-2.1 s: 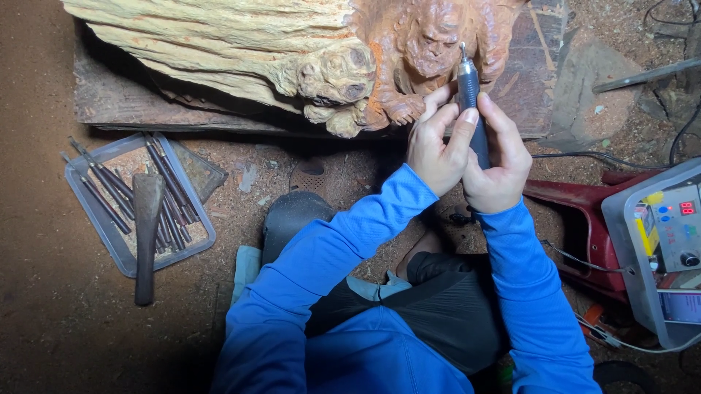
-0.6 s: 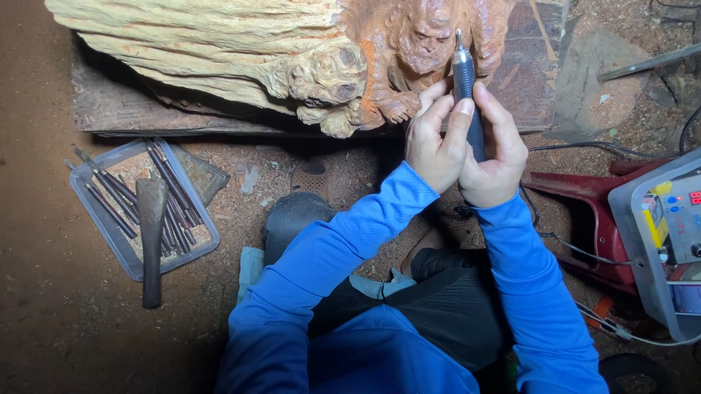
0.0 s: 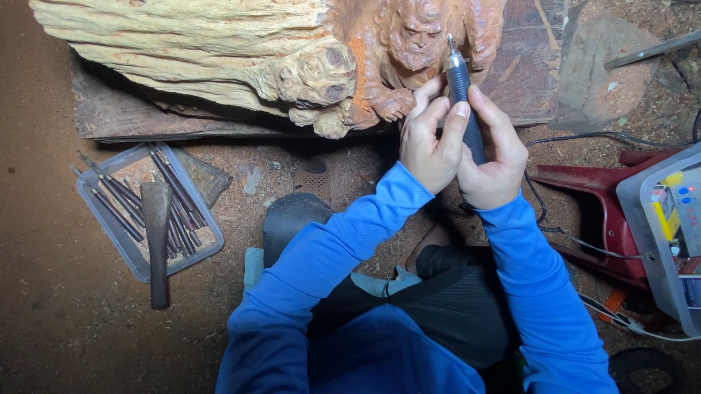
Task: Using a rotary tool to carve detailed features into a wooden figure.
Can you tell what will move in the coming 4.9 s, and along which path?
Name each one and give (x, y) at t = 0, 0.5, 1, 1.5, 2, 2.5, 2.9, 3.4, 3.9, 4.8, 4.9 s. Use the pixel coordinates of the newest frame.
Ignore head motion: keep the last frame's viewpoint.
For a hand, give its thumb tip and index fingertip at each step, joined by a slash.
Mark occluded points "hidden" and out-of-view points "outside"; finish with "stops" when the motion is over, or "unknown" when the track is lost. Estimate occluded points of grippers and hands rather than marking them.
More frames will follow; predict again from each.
left hand: (462, 112)/(465, 103) (465, 106)/(471, 109) (465, 106)/(469, 107) (463, 106)/(469, 109) (461, 106)/(467, 111) (461, 107)/(465, 114) (463, 110)/(466, 113) (460, 110)/(463, 120) (463, 116)/(465, 119) (454, 107)/(459, 112) (453, 108)/(458, 114)

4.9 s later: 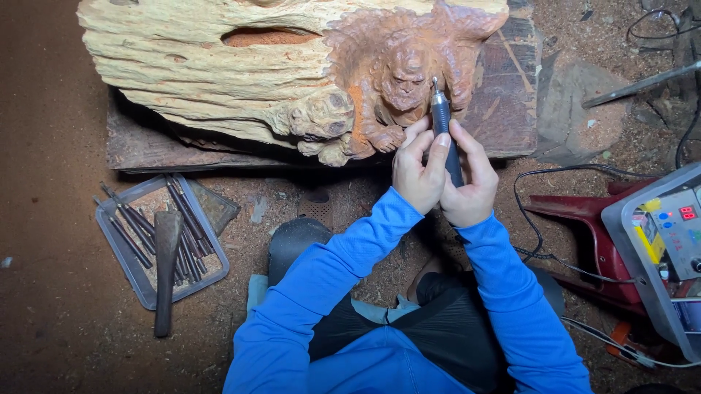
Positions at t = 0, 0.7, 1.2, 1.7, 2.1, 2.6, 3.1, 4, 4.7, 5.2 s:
dark rotary carving tool: (445, 131) (444, 136) (447, 137) (445, 135) (448, 153) (455, 135) (448, 125) stops
left hand: (444, 138)/(450, 144) (445, 143)/(448, 151) (448, 143)/(449, 152) (447, 142)/(450, 151) (449, 160)/(451, 164) (454, 140)/(460, 139) (447, 129)/(454, 127) (451, 130)/(457, 129) stops
right hand: (437, 157)/(458, 122) (440, 161)/(456, 126) (440, 163)/(456, 129) (440, 163)/(454, 127) (444, 189)/(460, 146) (449, 168)/(467, 128) (441, 155)/(459, 112) (444, 149)/(464, 111) (441, 149)/(463, 114) (438, 153)/(461, 116)

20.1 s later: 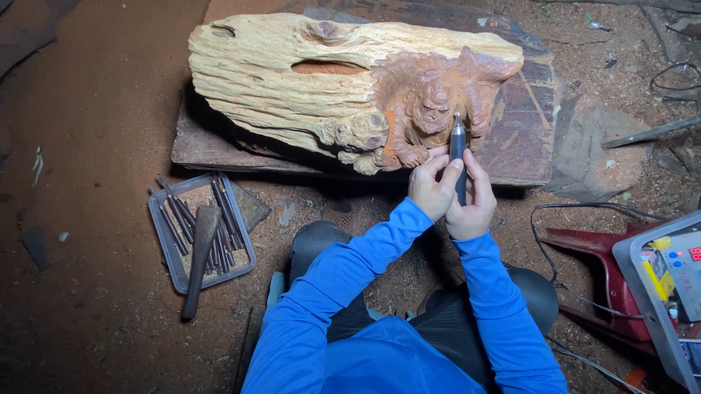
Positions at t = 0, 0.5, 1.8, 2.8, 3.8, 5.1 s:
dark rotary carving tool: (459, 159) (457, 158) (459, 156) (460, 153) (462, 152) outside
left hand: (460, 158)/(464, 160) (460, 160)/(464, 161) (462, 159)/(466, 157) (463, 156)/(467, 152) (464, 155)/(468, 151) (452, 242)/(443, 245)
right hand: (447, 178)/(469, 152) (447, 181)/(468, 155) (450, 176)/(473, 150) (451, 171)/(473, 146) (452, 172)/(475, 147) (655, 281)/(665, 273)

